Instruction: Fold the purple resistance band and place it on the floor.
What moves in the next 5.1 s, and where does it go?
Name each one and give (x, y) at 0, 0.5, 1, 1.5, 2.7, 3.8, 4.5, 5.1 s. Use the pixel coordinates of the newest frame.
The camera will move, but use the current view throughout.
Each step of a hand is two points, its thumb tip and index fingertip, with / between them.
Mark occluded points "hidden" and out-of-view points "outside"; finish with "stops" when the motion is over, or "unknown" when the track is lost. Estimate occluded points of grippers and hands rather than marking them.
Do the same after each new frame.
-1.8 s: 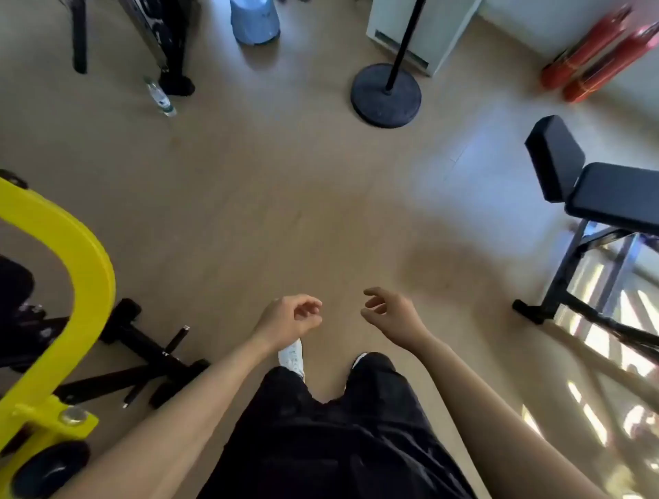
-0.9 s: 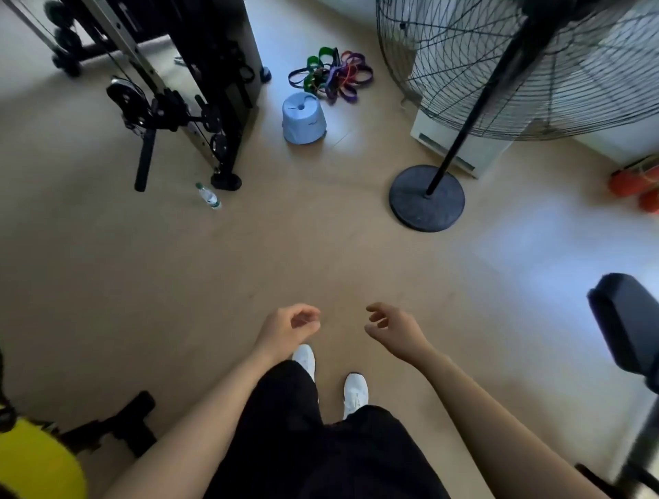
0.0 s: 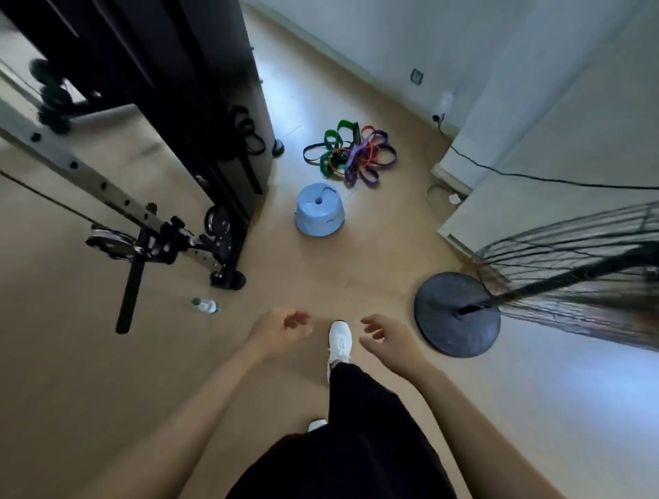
purple resistance band: (368, 157) (368, 157) (368, 157) (368, 157) (368, 157) (354, 131) (369, 85) (369, 76)
left hand: (311, 333)/(310, 323) (302, 191)/(306, 183) (315, 88)/(317, 87) (350, 36)/(353, 30) (350, 71)/(351, 73) (356, 112)/(358, 110) (360, 54)/(362, 52) (366, 39)/(368, 34)
right hand: (363, 342)/(361, 325) (343, 187)/(345, 183) (363, 107)/(366, 107) (393, 53)/(392, 55) (368, 81)/(369, 82) (369, 116)/(371, 116) (375, 66)/(378, 65) (378, 41)/(381, 36)

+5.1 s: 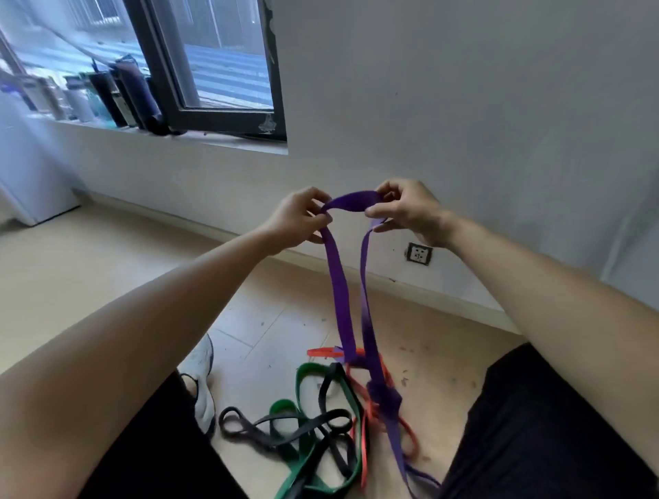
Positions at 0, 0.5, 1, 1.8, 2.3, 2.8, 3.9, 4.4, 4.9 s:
purple resistance band: (358, 298) (365, 314) (349, 279) (359, 262) (368, 271) (358, 278) (361, 255) (357, 250) (358, 227)
left hand: (328, 218)/(329, 207) (331, 220)/(324, 214) (327, 193)/(330, 196) (294, 195)/(301, 195) (338, 237)/(338, 216) (338, 215)/(342, 210) (343, 214)/(342, 219) (321, 195)/(325, 199) (304, 216)/(307, 221)
right hand: (366, 216)/(369, 204) (353, 224)/(372, 218) (343, 229)/(339, 223) (339, 230)/(340, 217) (348, 234)/(344, 224) (347, 264)/(347, 259) (347, 230)/(343, 216) (349, 258)/(355, 256) (357, 206)/(353, 198)

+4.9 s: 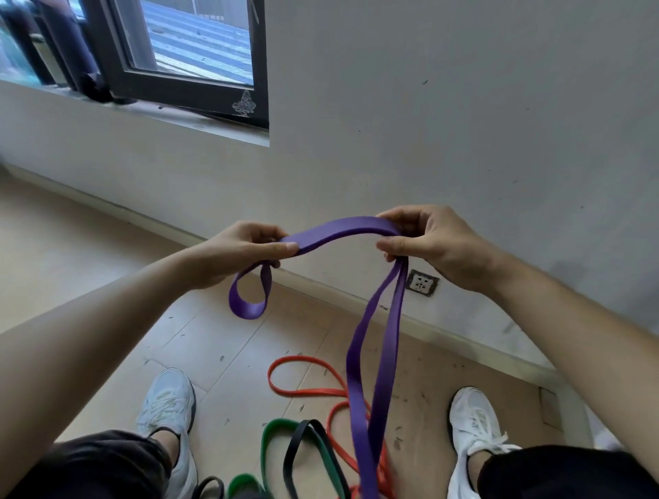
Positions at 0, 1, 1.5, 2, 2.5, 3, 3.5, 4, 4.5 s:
purple resistance band: (371, 268) (353, 289) (359, 276) (359, 333) (339, 301) (341, 263) (351, 329) (344, 312) (352, 317)
left hand: (296, 252)/(296, 253) (327, 219)/(324, 224) (318, 272)/(321, 271) (365, 263)/(362, 257) (322, 239)/(320, 233) (307, 276)/(308, 260) (361, 265)/(353, 243) (341, 253)/(336, 237) (358, 247)/(354, 247)
right hand: (381, 245)/(371, 228) (360, 311)/(362, 305) (387, 231)/(381, 228) (360, 295)/(359, 277) (369, 312)/(369, 303) (390, 227)/(381, 203) (362, 266)/(356, 240) (372, 307)/(367, 297) (370, 268)/(368, 246)

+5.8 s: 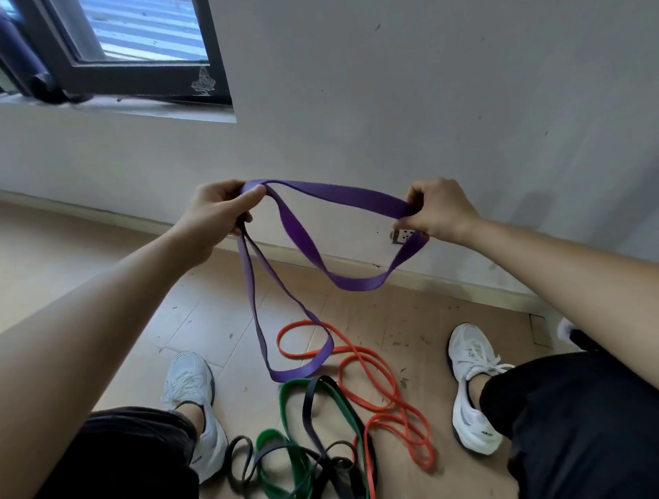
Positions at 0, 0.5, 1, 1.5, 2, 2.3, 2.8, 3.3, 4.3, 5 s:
purple resistance band: (304, 247) (315, 240) (315, 267) (318, 253) (316, 278) (336, 260) (341, 263) (352, 255) (374, 237) (323, 262)
left hand: (261, 186)/(265, 192) (276, 190)/(275, 192) (279, 182)/(279, 188) (306, 185)/(303, 185) (328, 215)/(322, 211) (330, 236)/(324, 222) (343, 195)/(341, 172) (355, 215)/(349, 187) (383, 253)/(378, 235) (358, 236)/(348, 227)
right hand: (396, 228)/(408, 214) (419, 172)/(445, 174) (444, 278)/(432, 266) (408, 251)/(401, 233) (329, 222)/(325, 209) (348, 185)/(341, 171) (360, 218)/(355, 206) (365, 168)/(359, 152) (460, 114)/(448, 105) (389, 243)/(372, 208)

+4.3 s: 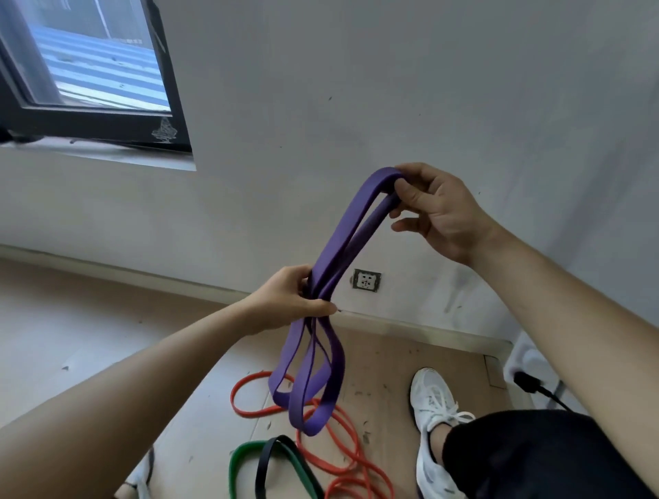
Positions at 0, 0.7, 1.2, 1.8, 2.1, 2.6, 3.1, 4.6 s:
purple resistance band: (324, 293) (273, 319) (279, 324) (278, 328) (297, 312) (295, 299) (278, 330) (297, 318)
left hand: (334, 308)/(330, 289) (309, 292)/(299, 282) (284, 319)/(279, 291) (285, 309)/(281, 288) (306, 303)/(304, 286) (301, 300)/(294, 293) (308, 306)/(305, 296) (300, 295)/(294, 282)
right hand: (397, 184)/(387, 175) (339, 298)/(324, 262) (301, 294)/(296, 282) (295, 285)/(292, 274) (307, 267)/(302, 258) (355, 266)/(347, 260) (309, 312)/(296, 286) (320, 275)/(316, 262)

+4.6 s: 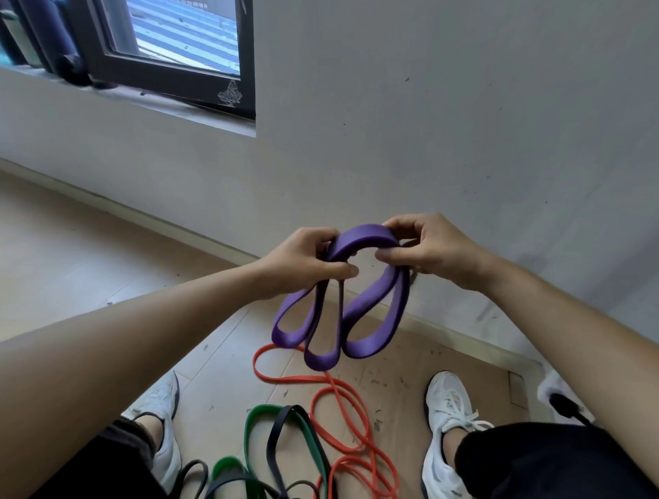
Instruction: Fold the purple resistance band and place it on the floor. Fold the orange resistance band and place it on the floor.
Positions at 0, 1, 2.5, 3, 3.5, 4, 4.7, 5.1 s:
purple resistance band: (348, 293) (404, 322) (391, 319) (392, 333) (378, 330) (376, 345) stops
orange resistance band: (340, 417) (340, 417) (340, 417) (340, 417) (340, 417) (337, 418) (354, 442) (355, 396)
left hand: (354, 272)/(349, 258) (393, 325)/(370, 258) (374, 334)/(376, 328) (370, 361)/(381, 330) (341, 374)/(344, 356) (292, 443)/(293, 423) (329, 405)/(336, 381) (339, 305)/(340, 300)
right hand: (378, 256)/(375, 242) (387, 260)/(378, 243) (399, 354)/(405, 337) (401, 381)/(410, 364) (395, 381)/(403, 358) (359, 445)/(362, 433) (356, 399)/(345, 392) (375, 292)/(373, 291)

